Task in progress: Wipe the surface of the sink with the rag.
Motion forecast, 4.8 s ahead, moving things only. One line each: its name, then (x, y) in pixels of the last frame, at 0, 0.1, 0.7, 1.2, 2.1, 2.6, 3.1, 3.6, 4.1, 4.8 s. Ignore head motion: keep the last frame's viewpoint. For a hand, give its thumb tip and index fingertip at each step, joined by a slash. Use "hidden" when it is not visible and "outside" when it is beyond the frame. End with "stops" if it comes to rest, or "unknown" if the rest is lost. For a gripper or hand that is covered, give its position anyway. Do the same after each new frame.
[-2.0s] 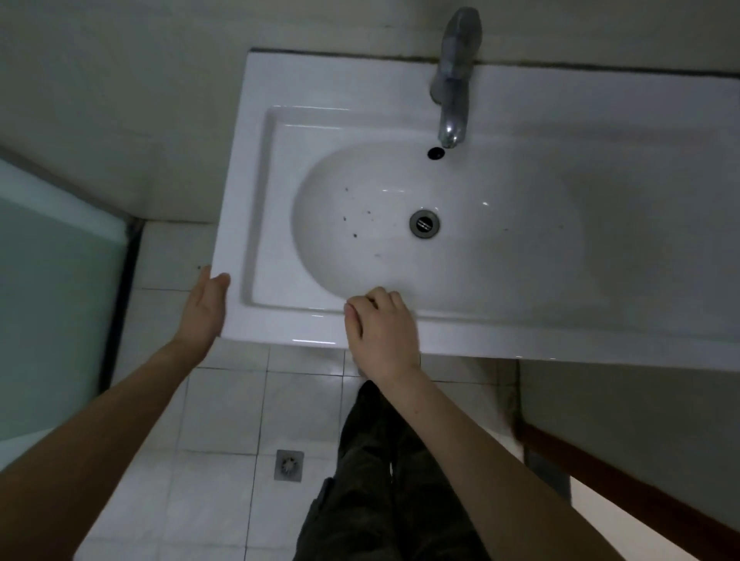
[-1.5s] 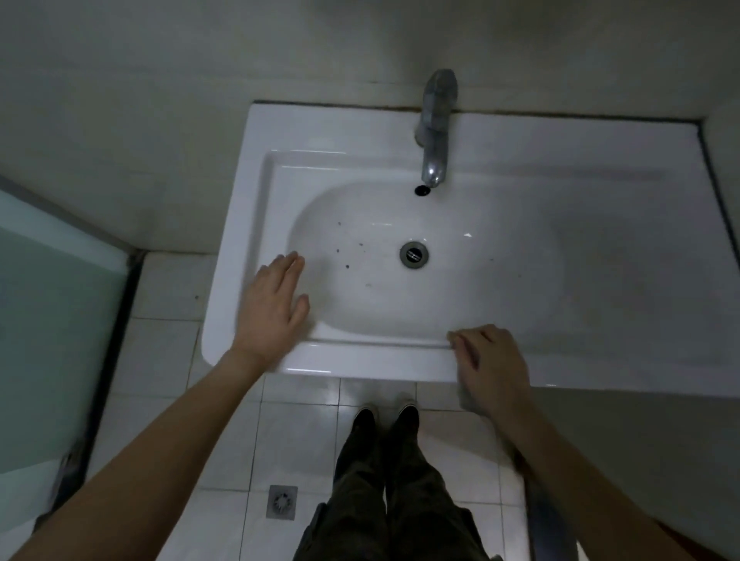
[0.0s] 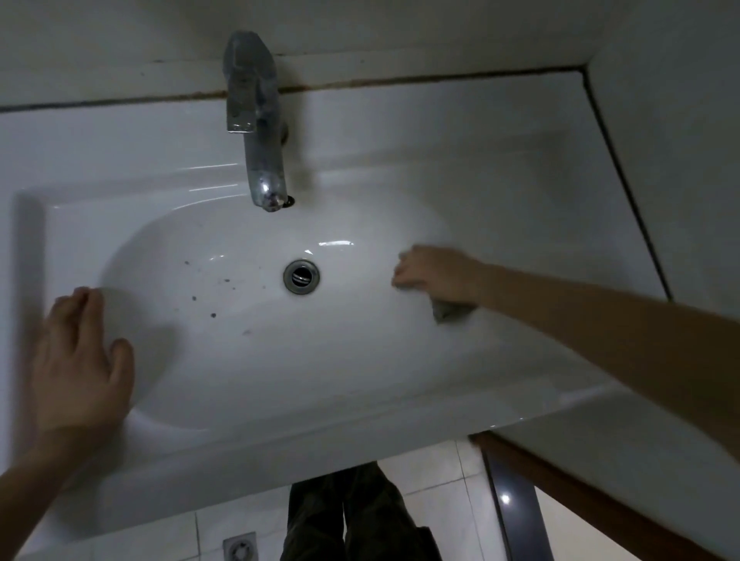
gray rag: (450, 308) (430, 278) (224, 406) (388, 331) (246, 369) (197, 320) (249, 328) (164, 318) (211, 317) (394, 301)
right hand: (409, 281)/(405, 286) (388, 247)/(385, 254) (209, 387)/(197, 369) (353, 296)/(351, 286) (208, 339)/(192, 330) (195, 288)/(196, 265) (250, 285)/(244, 263) (167, 320)/(149, 299) (202, 316)/(200, 304) (388, 301)/(394, 291)

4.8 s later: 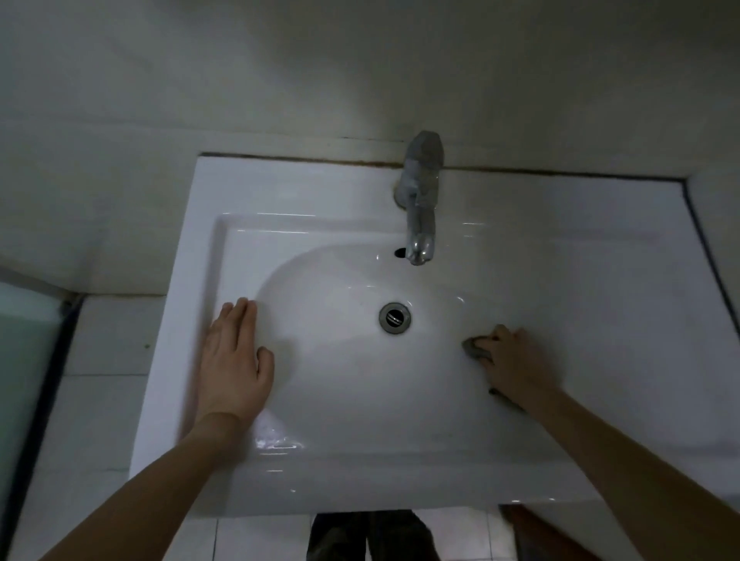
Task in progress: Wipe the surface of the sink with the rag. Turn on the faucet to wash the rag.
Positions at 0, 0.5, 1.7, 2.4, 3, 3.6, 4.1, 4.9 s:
gray rag: (481, 356) (455, 438) (481, 352) (418, 324) (369, 310) (429, 303) (368, 314) (392, 318)
left hand: (261, 347)/(249, 306) (263, 341)/(245, 308) (442, 150)/(451, 175) (401, 277)/(405, 285) (335, 267)/(336, 299) (392, 279)/(392, 299) (336, 283)/(346, 300) (386, 300)/(401, 307)
right hand: (476, 355)/(480, 347) (418, 422)/(409, 416) (469, 314)/(465, 311) (398, 285)/(393, 300) (375, 333)/(375, 316) (427, 316)/(428, 297) (389, 283)/(390, 293) (396, 274)/(400, 295)

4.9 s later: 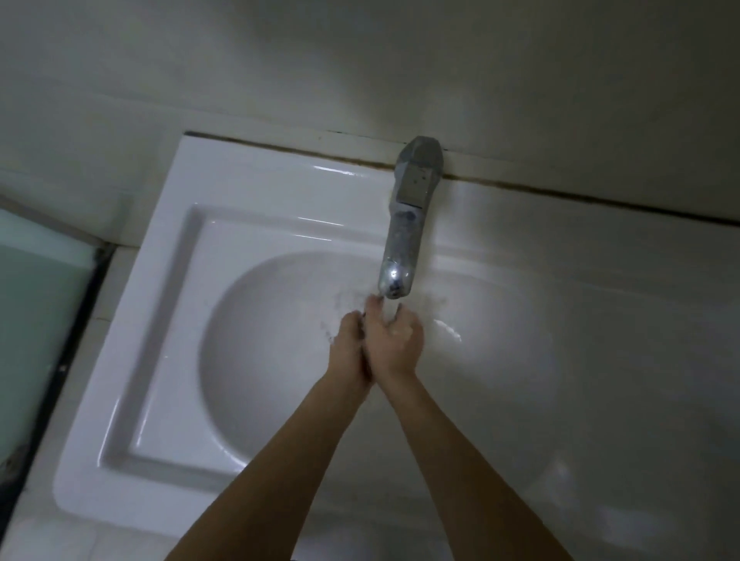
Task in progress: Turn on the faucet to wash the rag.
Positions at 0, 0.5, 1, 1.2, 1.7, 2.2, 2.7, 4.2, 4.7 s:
gray rag: (364, 345) (390, 350) (372, 351) (372, 352) (368, 332) (358, 343) (373, 343) (384, 422) (381, 441)
left hand: (365, 320)/(378, 333) (384, 319)/(391, 331) (364, 312)/(376, 324) (380, 311)/(389, 324) (328, 291)/(347, 306) (320, 298)/(340, 318) (373, 315)/(390, 326) (395, 334)/(407, 336) (347, 331)/(355, 398)
right hand: (376, 297)/(375, 322) (410, 295)/(398, 311) (396, 315)/(392, 335) (383, 303)/(384, 325) (404, 304)/(400, 321) (397, 312)/(389, 328) (395, 299)/(389, 325) (402, 353)/(388, 365) (425, 352)/(409, 417)

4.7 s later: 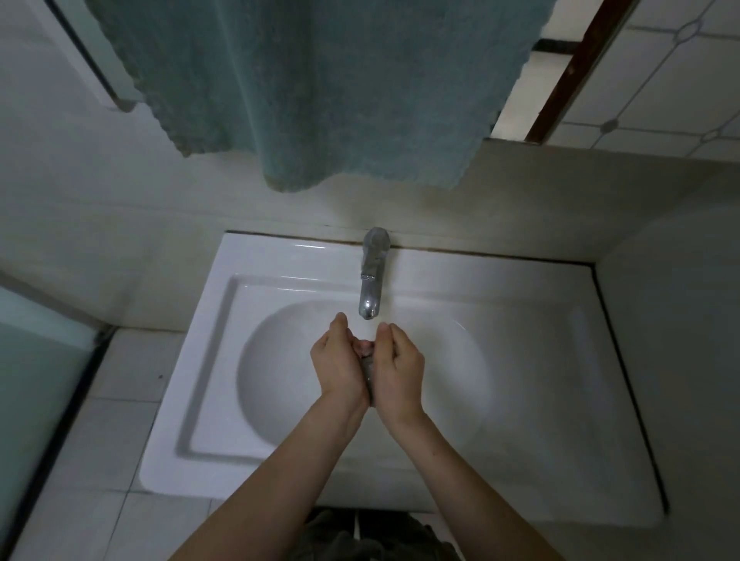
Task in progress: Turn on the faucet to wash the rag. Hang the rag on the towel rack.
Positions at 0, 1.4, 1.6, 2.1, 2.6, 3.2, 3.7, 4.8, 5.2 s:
gray rag: (368, 370) (375, 412) (387, 395) (375, 361) (384, 358) (413, 344) (343, 386) outside outside
left hand: (346, 320)/(353, 347) (363, 378)/(359, 390) (361, 340)/(365, 363) (340, 297)/(361, 316) (373, 368)/(375, 347) (362, 306)/(360, 324) (287, 344)/(303, 383) outside outside
right hand: (385, 325)/(380, 354) (392, 369)/(393, 395) (402, 360)/(407, 381) (419, 354)/(424, 355) (436, 333)/(435, 338) (461, 314)/(457, 315) (367, 314)/(368, 311) outside outside

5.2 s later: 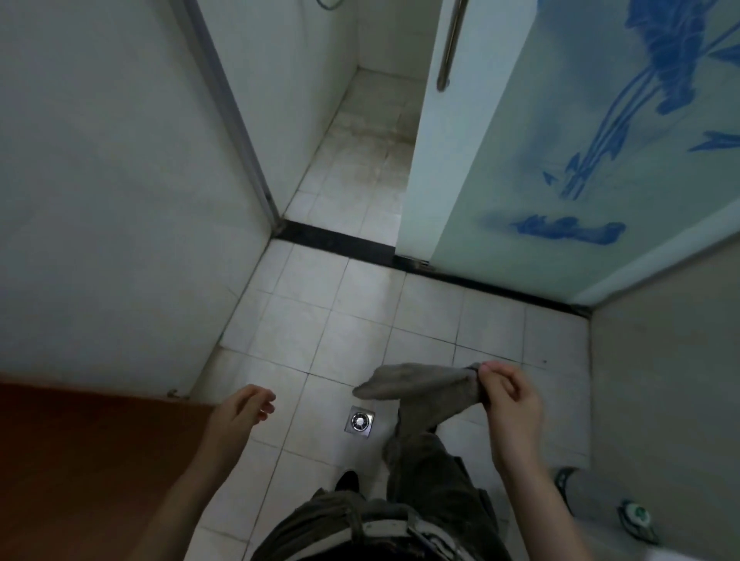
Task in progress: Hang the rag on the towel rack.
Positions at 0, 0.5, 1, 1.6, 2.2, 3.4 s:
gray rag: (425, 396) (549, 250) (676, 260) outside hidden hidden
left hand: (264, 399)/(276, 407) (424, 218)/(433, 225) (600, 179)/(602, 184) outside unknown
right hand: (483, 371)/(480, 368) (586, 246)/(584, 243) (725, 269)/(725, 259) outside unknown

